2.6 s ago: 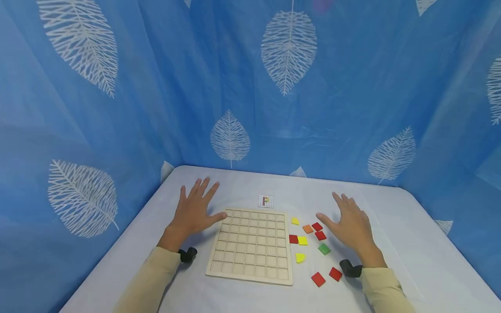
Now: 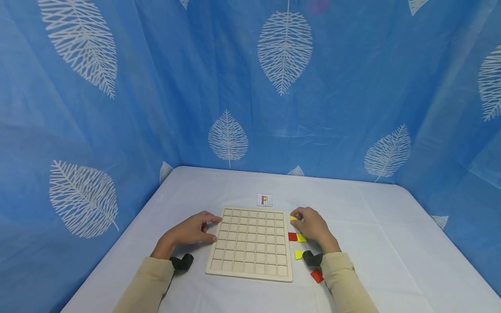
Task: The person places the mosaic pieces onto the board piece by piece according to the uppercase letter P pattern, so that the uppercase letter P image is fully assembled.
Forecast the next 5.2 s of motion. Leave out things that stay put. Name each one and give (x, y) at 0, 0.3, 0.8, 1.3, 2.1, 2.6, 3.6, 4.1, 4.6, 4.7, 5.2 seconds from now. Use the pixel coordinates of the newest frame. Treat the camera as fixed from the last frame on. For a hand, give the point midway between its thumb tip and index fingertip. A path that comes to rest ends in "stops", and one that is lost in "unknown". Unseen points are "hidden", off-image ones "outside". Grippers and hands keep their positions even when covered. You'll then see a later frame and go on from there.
yellow quarter-circle tile: (294, 218) (294, 219) (292, 214) (284, 210) (269, 211) (264, 216) (263, 221) stops
right hand: (293, 221) (294, 221) (291, 217) (284, 212) (269, 213) (264, 218) (262, 222) (262, 223) (262, 222) (262, 222) (267, 214)

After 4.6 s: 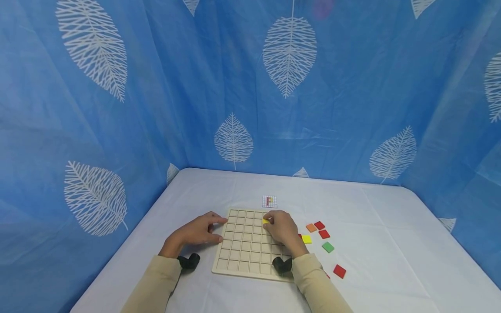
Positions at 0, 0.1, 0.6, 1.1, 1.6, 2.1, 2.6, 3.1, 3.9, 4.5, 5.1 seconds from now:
right hand: (265, 223) (265, 223) (270, 215) (285, 205) (306, 205) (313, 208) (314, 219) (314, 226) (314, 229) stops

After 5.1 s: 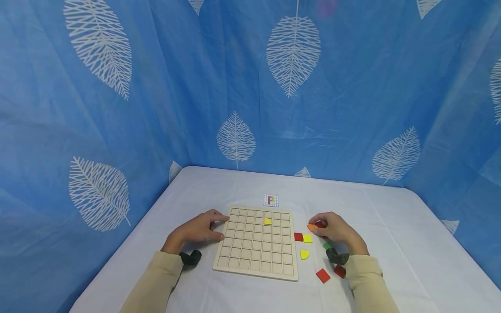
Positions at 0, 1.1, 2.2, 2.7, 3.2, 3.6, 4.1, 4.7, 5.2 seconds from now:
orange square tile: (312, 227) (311, 222) (301, 206) (291, 203) (278, 204) (271, 203) (263, 206) (259, 213) (259, 215)
right hand: (313, 230) (313, 225) (303, 210) (292, 206) (278, 207) (271, 205) (264, 207) (260, 214) (260, 217)

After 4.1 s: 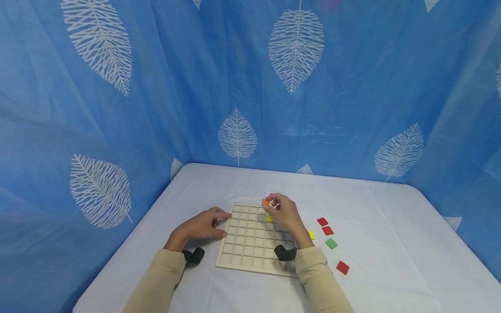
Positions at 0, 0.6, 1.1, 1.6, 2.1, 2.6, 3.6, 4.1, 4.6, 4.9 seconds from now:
orange square tile: (265, 203) (261, 210) (262, 213) (261, 215) stops
right hand: (266, 205) (262, 212) (262, 215) stops

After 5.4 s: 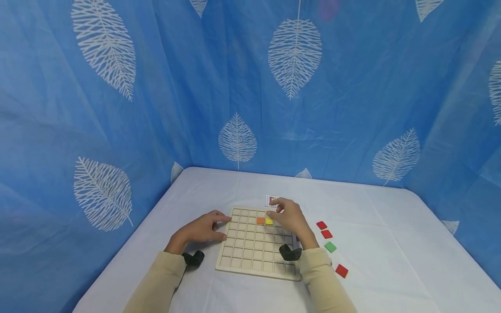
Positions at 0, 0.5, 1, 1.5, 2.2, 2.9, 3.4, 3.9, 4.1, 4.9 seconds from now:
right hand: (270, 210) (281, 201) (291, 204) (298, 209) (303, 220) (304, 233) (302, 236) (302, 238) stops

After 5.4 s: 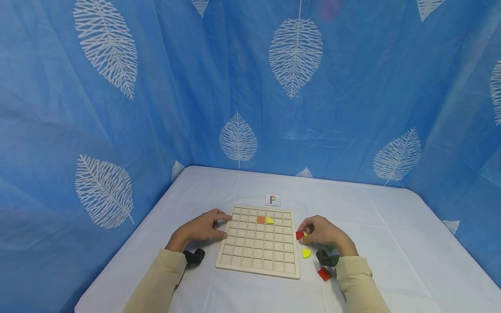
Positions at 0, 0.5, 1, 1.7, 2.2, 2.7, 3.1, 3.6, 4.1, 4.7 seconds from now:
red square tile: (300, 235) (300, 235) (300, 235) (299, 234) (299, 232) (298, 230) (293, 228) (280, 224) (270, 216) (262, 211)
right hand: (301, 240) (302, 240) (301, 240) (301, 238) (300, 237) (299, 233) (294, 232) (280, 229) (270, 220) (262, 213)

